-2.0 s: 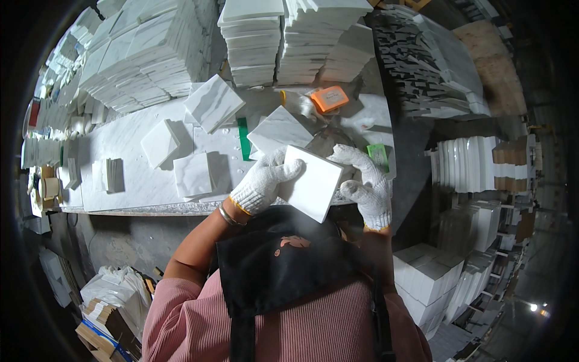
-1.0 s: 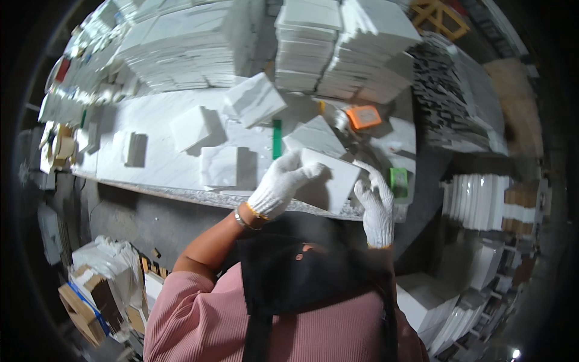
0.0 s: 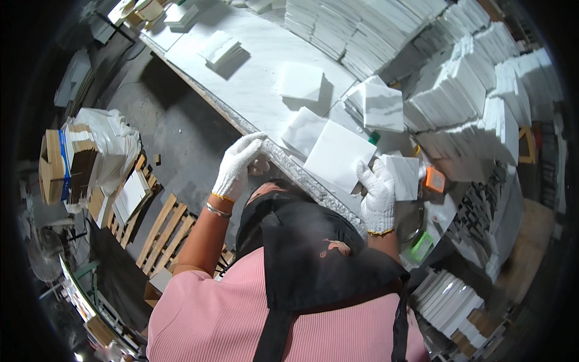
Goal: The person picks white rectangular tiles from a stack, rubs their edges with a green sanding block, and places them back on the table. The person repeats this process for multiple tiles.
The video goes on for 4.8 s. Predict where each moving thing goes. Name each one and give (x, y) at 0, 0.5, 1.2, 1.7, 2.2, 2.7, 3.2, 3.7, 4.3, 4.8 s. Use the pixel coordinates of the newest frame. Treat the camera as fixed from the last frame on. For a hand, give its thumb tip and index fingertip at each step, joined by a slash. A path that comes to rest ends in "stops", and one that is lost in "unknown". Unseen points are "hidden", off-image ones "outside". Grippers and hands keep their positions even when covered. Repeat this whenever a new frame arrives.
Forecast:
plain white marble tile: (339, 156) (304, 141) (298, 79) stops
grey-veined white marble tile: (401, 177) (401, 177) (401, 177) (401, 177) (398, 177) (385, 182) (392, 193) (389, 206) (396, 211) (391, 211)
left hand: (258, 141)/(264, 136) (288, 139)/(294, 138) (285, 71)/(276, 67) (336, 157)/(338, 150) (365, 175)/(364, 170) (377, 185)/(383, 179) (379, 194)/(385, 187) (376, 210)/(385, 201) (376, 157)/(393, 179) (362, 181)/(375, 171)
right hand: (358, 164)/(356, 156) (339, 166)/(334, 156) (381, 217)/(380, 204) (396, 197)/(423, 183) (374, 189)/(415, 166) (401, 204)/(437, 186) (424, 207)/(439, 196) (400, 207)/(403, 201) (408, 215)/(406, 212) (407, 219)/(408, 211)

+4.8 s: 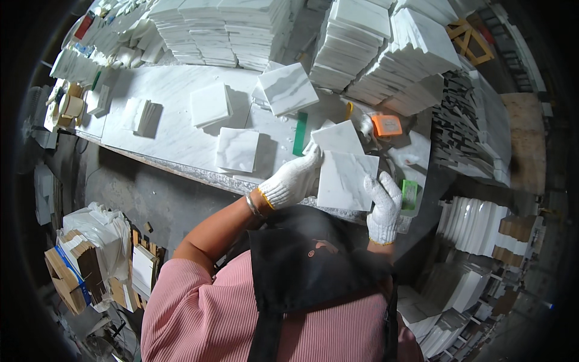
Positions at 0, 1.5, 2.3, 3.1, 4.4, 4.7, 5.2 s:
grey-veined white marble tile: (347, 181) (350, 172) (364, 202) (364, 205) (368, 203) stops
thin metal scraper blade: hidden hidden hidden (373, 195) (386, 188) stops
left hand: (309, 165)/(317, 149) (333, 179)/(339, 163) (351, 203)/(350, 187) (350, 203)/(348, 191) (360, 200)/(352, 193) stops
right hand: (370, 181)/(368, 171) (356, 194)/(354, 190) (370, 200)/(371, 193) (376, 203)/(376, 192) (400, 198)/(398, 190) stops

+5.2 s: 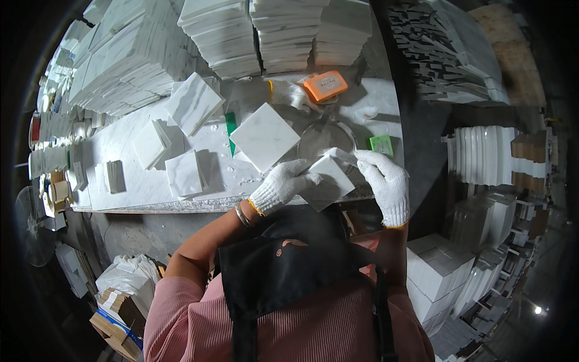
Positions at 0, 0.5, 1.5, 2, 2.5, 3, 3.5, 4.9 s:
thin metal scraper blade: (344, 157) (346, 159) (360, 156) stops
small translucent glue bottle: (368, 112) (368, 112) (368, 112) (382, 116) (361, 163) (357, 168) (358, 168) (362, 106)
right hand: (363, 164)/(360, 153) (363, 165)/(360, 156) (372, 138)/(383, 129) (371, 121)/(379, 110) (356, 175)/(361, 155) (354, 178)/(358, 159) (356, 176)/(357, 158) (376, 139)/(379, 126)

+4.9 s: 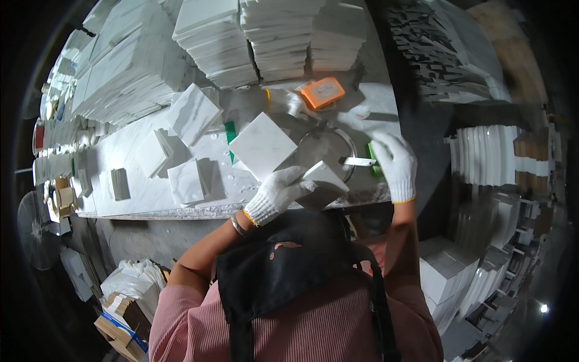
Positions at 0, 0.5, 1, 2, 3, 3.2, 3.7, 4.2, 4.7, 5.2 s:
thin metal scraper blade: (358, 162) (353, 160) (341, 158) (347, 169) (353, 157) (350, 155) (360, 156) stops
small translucent glue bottle: (359, 112) (359, 112) (359, 112) (359, 112) (359, 112) (359, 112) (368, 113) (363, 164) (358, 168) (359, 167)
left hand: (311, 186)/(307, 179) (308, 188)/(306, 180) (310, 188)/(306, 181) (315, 189)/(314, 179) (315, 186)/(314, 183) (315, 185)/(314, 183) (314, 183)/(314, 181) stops
right hand: (375, 144)/(378, 131) (365, 163)/(364, 156) (358, 161)/(354, 153) (369, 176)/(370, 166) (370, 160)/(369, 151) (360, 146)/(365, 136) (358, 120)/(363, 111) (363, 175)/(365, 155) (358, 179)/(361, 162) (359, 178)/(360, 162)

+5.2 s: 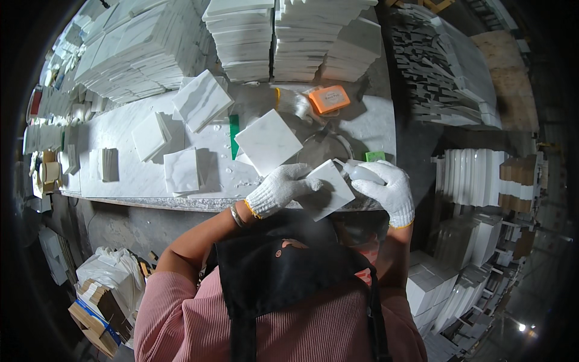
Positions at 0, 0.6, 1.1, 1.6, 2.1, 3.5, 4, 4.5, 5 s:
grey-veined white marble tile: (325, 190) (323, 186) (322, 187) (320, 187) (318, 189) (311, 182) (273, 148) stops
thin metal scraper blade: (357, 164) (357, 164) (357, 164) (351, 170) (347, 166) (370, 177) (285, 178) (318, 151) (301, 150)
small translucent glue bottle: (360, 173) (375, 132) (359, 121) stops
left hand: (316, 184)/(315, 181) (314, 184)/(311, 181) (313, 185)/(310, 181) (312, 188)/(305, 182) (309, 189)/(303, 182) (308, 175)/(308, 157) (281, 132)/(290, 117) (275, 182)/(267, 128) (275, 173)/(269, 126)
right hand: (358, 184)/(359, 169) (369, 137)/(377, 127) (370, 138)/(373, 119) (351, 168)/(351, 157) (350, 165)/(349, 160) (369, 180)/(367, 177) (295, 188)/(292, 186) (332, 164)/(329, 155) (320, 163)/(317, 147)

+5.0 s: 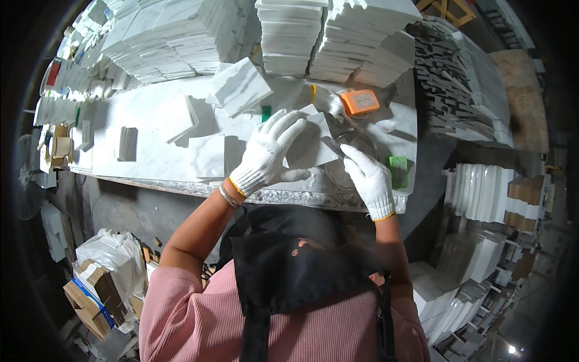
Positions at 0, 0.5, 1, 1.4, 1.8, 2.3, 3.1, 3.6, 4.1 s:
grey-veined white marble tile: (308, 142) (309, 142) (309, 143) (310, 142) (307, 143) (307, 143) (291, 141) stops
thin metal scraper blade: (333, 147) (314, 156) (325, 152) (305, 162) (295, 164) (357, 153) (329, 142) (325, 143) (322, 144)
left hand: (304, 168)/(304, 121) (304, 173)/(303, 122) (306, 173)/(303, 120) (303, 177)/(298, 119) (291, 174)/(271, 125) (274, 182)/(268, 154) (293, 161)/(290, 123) (296, 166)/(292, 128) (295, 163)/(294, 127)
right hand: (348, 161)/(347, 146) (329, 168)/(325, 149) (344, 166)/(340, 148) (322, 179)/(319, 162) (311, 192)/(310, 165) (365, 173)/(364, 155) (339, 158)/(340, 143) (334, 162)/(333, 148) (328, 160)/(327, 147)

